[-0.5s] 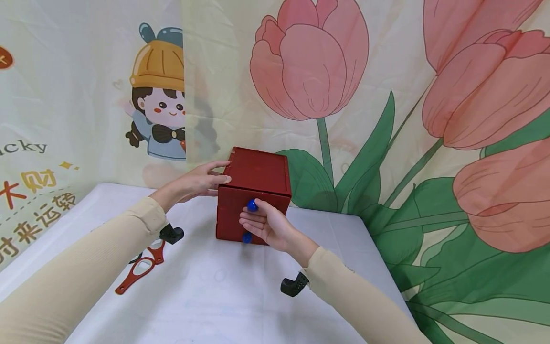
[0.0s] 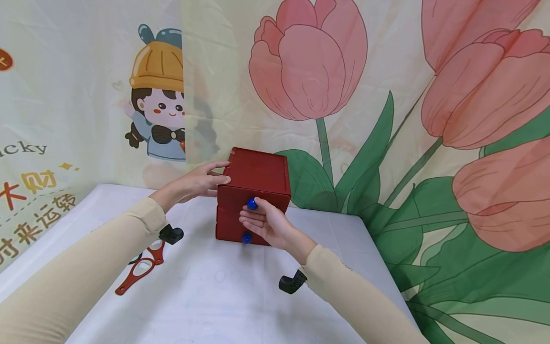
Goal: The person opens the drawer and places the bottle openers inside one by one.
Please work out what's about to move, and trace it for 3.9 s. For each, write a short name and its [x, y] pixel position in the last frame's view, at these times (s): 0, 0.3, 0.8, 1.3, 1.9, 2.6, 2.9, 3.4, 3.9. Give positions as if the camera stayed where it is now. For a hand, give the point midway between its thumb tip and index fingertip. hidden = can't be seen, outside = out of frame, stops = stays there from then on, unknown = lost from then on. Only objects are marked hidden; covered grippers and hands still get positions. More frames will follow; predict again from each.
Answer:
right hand: [247, 204] [247, 203] [248, 202] [248, 202] [249, 203] [277, 209] [290, 204] [292, 181] [286, 176]

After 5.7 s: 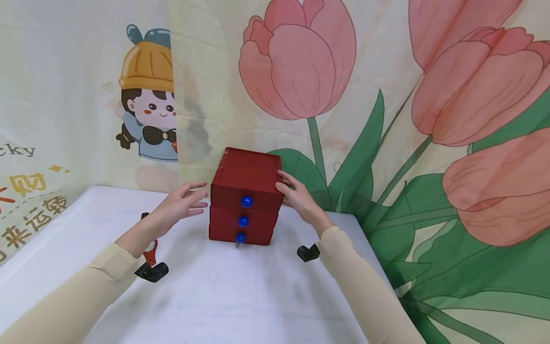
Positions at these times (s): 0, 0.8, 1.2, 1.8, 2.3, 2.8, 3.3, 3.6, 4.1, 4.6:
left hand: [203, 187] [209, 218] [224, 224] [239, 223] [244, 221] [242, 220] [242, 219] [242, 223] [243, 225] [241, 229]

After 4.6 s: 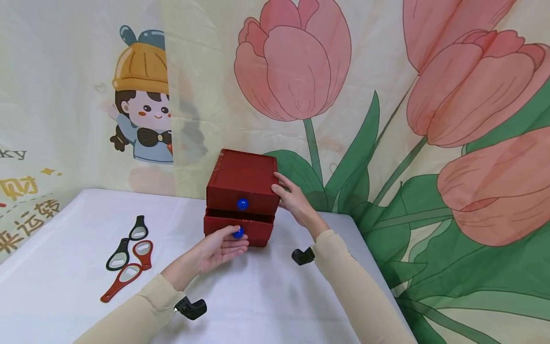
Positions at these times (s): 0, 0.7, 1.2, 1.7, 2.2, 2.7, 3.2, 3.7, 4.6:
middle red drawer with blue knob: [239, 226] [238, 229] [238, 232] [237, 234] [236, 237] [236, 240] stops
left hand: [238, 231] [238, 235] [238, 238] [237, 244] [236, 248] [235, 253] [235, 257] [231, 260] [171, 261]

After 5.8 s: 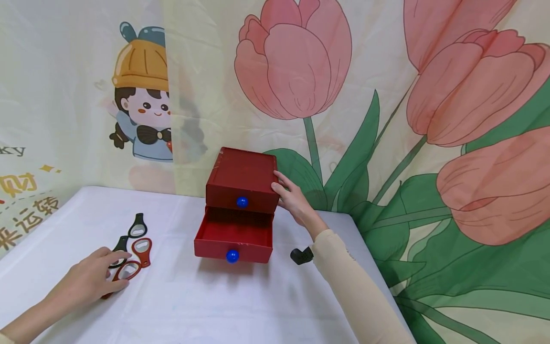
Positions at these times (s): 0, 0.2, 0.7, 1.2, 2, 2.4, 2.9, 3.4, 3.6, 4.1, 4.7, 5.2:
red bottle opener: [122, 276] [122, 276] [123, 276] [122, 279] [138, 251] [163, 234] [198, 222] [227, 225] [235, 228] [245, 234] [251, 241] [252, 242]
left hand: [125, 271] [125, 273] [126, 274] [124, 277] [144, 252] [170, 236] [203, 225] [230, 228] [237, 229] [248, 234] [254, 241] [254, 242]

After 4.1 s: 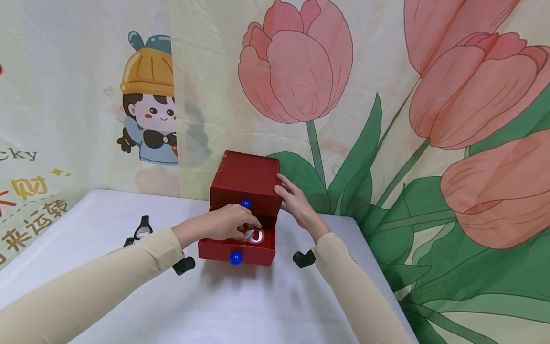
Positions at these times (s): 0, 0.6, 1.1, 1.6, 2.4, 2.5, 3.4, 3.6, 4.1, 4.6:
left hand: [251, 236] [257, 243] [257, 244] [249, 240] [211, 222] [205, 219] [156, 239] [151, 243] [150, 251] [151, 254]

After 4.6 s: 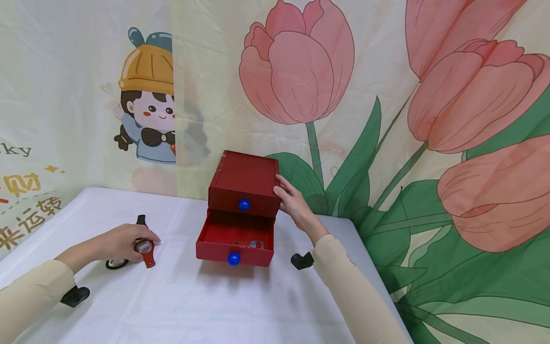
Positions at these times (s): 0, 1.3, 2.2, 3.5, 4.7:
red bottle opener: [146, 251] [150, 251] [156, 225] [207, 210] [234, 229]
left hand: [148, 254] [148, 253] [152, 229] [201, 213] [229, 231]

